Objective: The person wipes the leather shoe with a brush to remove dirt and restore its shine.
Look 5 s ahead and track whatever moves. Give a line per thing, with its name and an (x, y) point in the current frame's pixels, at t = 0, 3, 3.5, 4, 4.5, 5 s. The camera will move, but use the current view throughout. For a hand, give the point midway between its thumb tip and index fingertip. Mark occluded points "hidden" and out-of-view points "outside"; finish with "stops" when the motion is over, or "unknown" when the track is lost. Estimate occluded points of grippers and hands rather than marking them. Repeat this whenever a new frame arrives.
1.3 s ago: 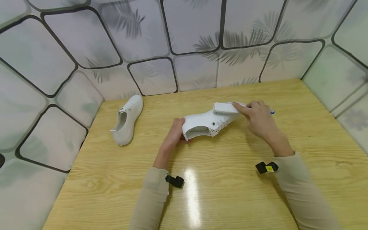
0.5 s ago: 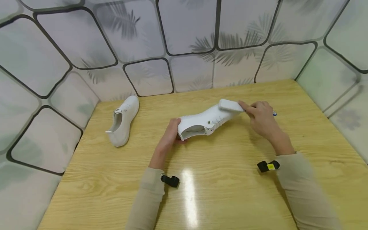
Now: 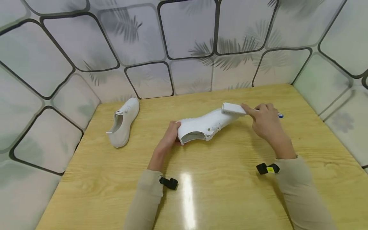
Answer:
white brush with blue handle: (243, 111) (241, 111) (243, 112) (250, 112) (244, 115) (236, 127)
right hand: (242, 111) (243, 110) (244, 111) (249, 111) (243, 113) (237, 123)

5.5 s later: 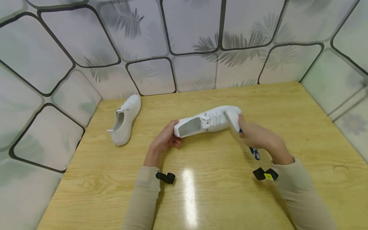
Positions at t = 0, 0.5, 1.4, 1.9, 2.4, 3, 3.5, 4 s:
white leather shoe: (208, 121) (207, 121) (207, 121) (207, 122) (205, 126) (203, 132) stops
white brush with blue handle: (238, 127) (240, 124) (239, 110) (237, 113) (232, 117) (226, 122) (227, 122) (221, 121)
right hand: (238, 122) (241, 120) (239, 111) (237, 114) unknown

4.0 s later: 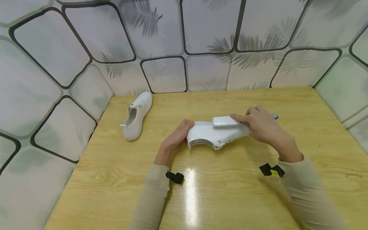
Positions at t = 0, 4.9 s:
white brush with blue handle: (234, 121) (250, 121)
right hand: (234, 120) (246, 119)

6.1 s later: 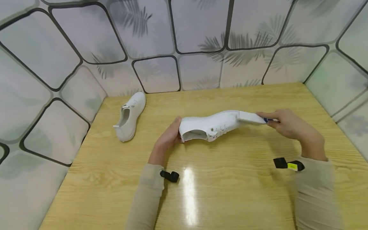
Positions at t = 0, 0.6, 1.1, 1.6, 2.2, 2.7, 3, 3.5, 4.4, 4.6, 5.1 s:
white leather shoe: (210, 125) (211, 123) (210, 124) (213, 122) (204, 122) (204, 121) (205, 121) stops
white brush with blue handle: (260, 119) (262, 122) (255, 118) (269, 121) (264, 118) (262, 119) (261, 120) (257, 115) (256, 118) stops
left hand: (185, 123) (185, 121) (185, 121) (183, 123) (174, 124) stops
right hand: (258, 119) (259, 119) (255, 117) (272, 118) (264, 118) (263, 118) (261, 118) (259, 118) (255, 125) stops

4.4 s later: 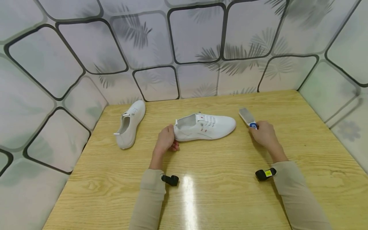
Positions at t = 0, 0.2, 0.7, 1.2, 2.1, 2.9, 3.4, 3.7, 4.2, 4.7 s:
white leather shoe: (205, 128) (205, 128) (205, 128) (205, 128) (204, 128) (198, 127) (183, 125) (171, 126) (152, 122) hidden
left hand: (174, 129) (173, 130) (173, 130) (173, 131) (178, 131) (174, 137) (164, 143) (155, 146) (145, 142) unknown
right hand: (251, 130) (251, 131) (252, 133) (252, 134) (231, 125) (224, 116) (204, 111) (190, 112) (161, 123) unknown

